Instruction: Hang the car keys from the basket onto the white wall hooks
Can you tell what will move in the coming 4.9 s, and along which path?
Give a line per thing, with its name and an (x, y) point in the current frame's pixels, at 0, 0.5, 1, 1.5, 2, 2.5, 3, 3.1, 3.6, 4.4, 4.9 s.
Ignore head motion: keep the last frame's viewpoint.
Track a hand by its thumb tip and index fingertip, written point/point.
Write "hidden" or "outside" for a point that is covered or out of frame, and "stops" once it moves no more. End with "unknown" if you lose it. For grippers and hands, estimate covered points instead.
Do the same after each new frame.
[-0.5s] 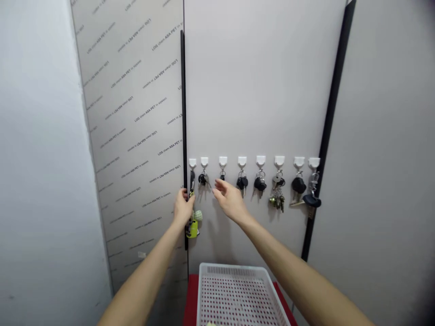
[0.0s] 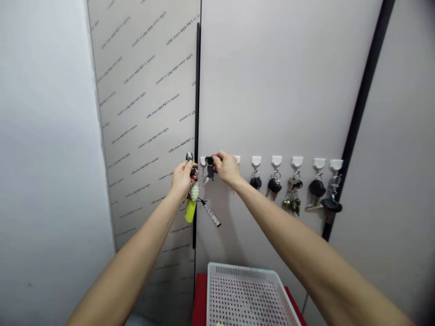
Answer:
green charm keychain with black strap: (192, 192) (225, 269) (226, 299) stops
small bunch of black-headed keys: (210, 168) (260, 284) (273, 310) (273, 310) (273, 310) hidden hidden hidden hidden hidden hidden
slim black-headed keys on ring: (237, 179) (237, 179) (237, 179) (235, 161) (240, 151) (272, 262) hidden hidden hidden hidden hidden
bunch of black and silver keys: (256, 183) (256, 183) (259, 184) (263, 160) (268, 282) hidden hidden hidden hidden hidden hidden
bunch of black car keys: (274, 186) (274, 186) (274, 186) (274, 186) (274, 186) (281, 183) (284, 179) (280, 201) (302, 312) (302, 312) hidden
metal key bunch with brass charm: (293, 196) (293, 196) (293, 196) (293, 196) (293, 196) (293, 196) (293, 196) (293, 196) (308, 197) (317, 221) (270, 298)
black car key with metal clasp: (331, 202) (331, 202) (331, 202) (331, 202) (331, 202) (331, 202) (331, 202) (331, 202) (331, 202) (335, 199) (356, 176)
left hand: (194, 162)/(197, 167) (222, 234)/(225, 240) (233, 239)/(228, 230) (238, 163)/(238, 169) (241, 154)/(242, 152) (272, 264)/(275, 261) (268, 229)/(268, 221) (269, 224)/(268, 220) (302, 204)/(289, 194) (314, 212)/(310, 219) (269, 296)/(267, 301)
right hand: (214, 159)/(211, 162) (257, 266)/(259, 279) (263, 191)/(266, 179) (273, 155)/(265, 154) (275, 269)/(266, 273) (283, 185)/(286, 175) (283, 172)/(277, 175) (283, 198)/(278, 201) (318, 217)/(313, 210) (348, 190)/(348, 192) (359, 178)/(367, 176)

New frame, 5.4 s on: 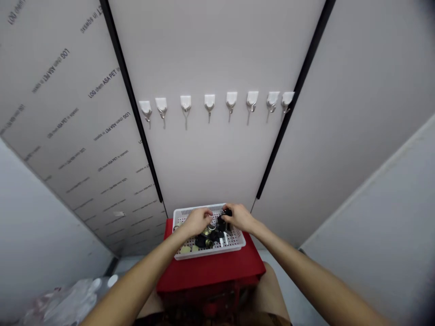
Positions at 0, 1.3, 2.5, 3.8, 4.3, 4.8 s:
green charm keychain with black strap: hidden (183, 234) (183, 219) (148, 171) (153, 173) (153, 173)
left hand: (212, 217)/(213, 217) (175, 232)/(175, 227) (190, 211)/(191, 207) (151, 143)/(153, 148) (190, 222)/(194, 213) (191, 230)/(196, 225)
right hand: (223, 214)/(225, 211) (186, 235)/(183, 217) (199, 199)/(199, 198) (137, 117)/(145, 119) (204, 225)/(200, 220) (206, 225)/(206, 229)

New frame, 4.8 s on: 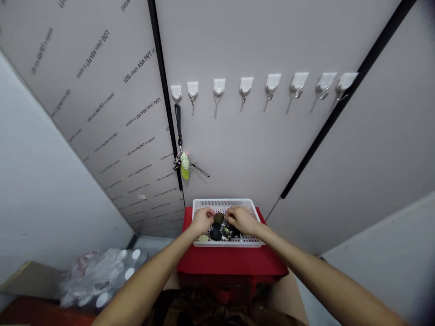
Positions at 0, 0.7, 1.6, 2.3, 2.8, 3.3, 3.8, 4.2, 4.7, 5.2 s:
small bunch of black-headed keys: hidden hidden (209, 201) (197, 118) (194, 119) stops
metal key bunch with brass charm: (220, 220) (220, 220) (220, 220) (220, 220) (220, 220) (220, 220) (223, 223) (219, 216) (217, 204) (220, 205)
left hand: (211, 220)/(216, 217) (214, 234)/(217, 225) (217, 193)/(213, 186) (190, 112)/(194, 108) (188, 126)/(190, 115) (224, 229)/(225, 217) (221, 228)/(221, 223) (218, 214)/(215, 209) (214, 200)/(209, 194) (213, 206)/(218, 197)
right hand: (228, 218)/(227, 222) (233, 224)/(234, 226) (218, 202)/(213, 196) (195, 102)/(194, 109) (200, 112)/(195, 115) (235, 219)/(230, 214) (234, 230)/(228, 224) (231, 220)/(228, 219) (226, 214)/(222, 209) (223, 194)/(217, 194)

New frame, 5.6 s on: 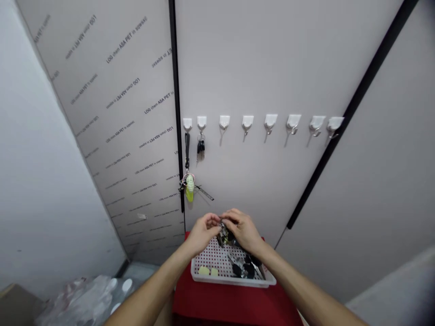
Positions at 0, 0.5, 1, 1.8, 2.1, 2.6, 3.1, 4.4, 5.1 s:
metal key bunch with brass charm: (224, 233) (217, 201) (222, 139) (222, 153) stops
black car key with metal clasp: hidden (242, 244) (242, 244) (241, 244) (235, 245) (236, 231) (239, 224) (240, 160) (240, 160)
left hand: (221, 229)/(221, 224) (219, 186)/(218, 187) (217, 130)/(218, 127) (234, 255)/(240, 245) (230, 250)/(232, 238) (233, 227)/(231, 225) (235, 227)/(237, 225) (235, 219)/(237, 211) (229, 258)/(229, 257)
right hand: (224, 220)/(218, 221) (221, 189)/(219, 195) (228, 124)/(226, 127) (247, 253)/(241, 244) (241, 249)/(237, 246) (242, 242)/(236, 236) (243, 217)/(240, 214) (247, 208)/(240, 203) (246, 244)/(245, 248)

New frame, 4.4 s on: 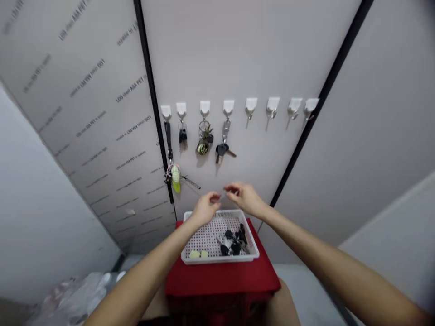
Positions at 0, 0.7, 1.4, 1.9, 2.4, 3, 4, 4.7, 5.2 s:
slim black-headed keys on ring: hidden (216, 242) (220, 210) (246, 139) (248, 129) stops
bunch of black and silver keys: hidden hidden hidden hidden hidden (231, 242) (235, 210) (245, 197) (276, 140)
left hand: (220, 205)/(222, 198) (216, 241)/(216, 241) (223, 213)/(221, 210) (250, 153)/(248, 139) (248, 153)/(245, 141) (224, 245)/(229, 235) (234, 217)/(228, 199) (243, 201)/(244, 196) (275, 153)/(271, 141)
right hand: (230, 193)/(225, 189) (232, 227)/(232, 231) (226, 211)/(226, 214) (249, 129)/(250, 135) (254, 122)/(250, 124) (235, 250)/(232, 242) (234, 206)/(233, 214) (250, 186)/(250, 192) (286, 122)/(284, 127)

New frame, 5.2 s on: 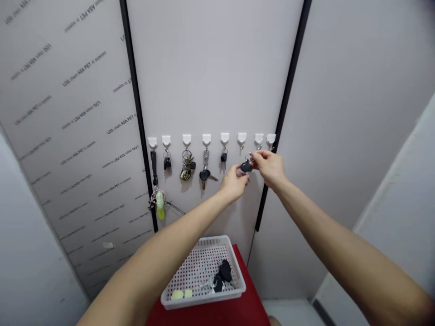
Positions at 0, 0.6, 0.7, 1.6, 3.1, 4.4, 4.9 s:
bunch of black car keys: (225, 270) (225, 270) (225, 270) (208, 251) (231, 239) (257, 157) (255, 160)
left hand: (245, 178)/(242, 168) (231, 211)/(229, 199) (224, 237)/(224, 226) (209, 243)/(210, 246) (219, 221)/(223, 222) (251, 202)/(243, 182) (216, 286)/(223, 277)
right hand: (250, 154)/(250, 157) (247, 175)/(243, 169) (237, 204)/(232, 199) (217, 247)/(213, 244) (232, 235)/(233, 237) (265, 151)/(261, 149) (227, 278)/(224, 275)

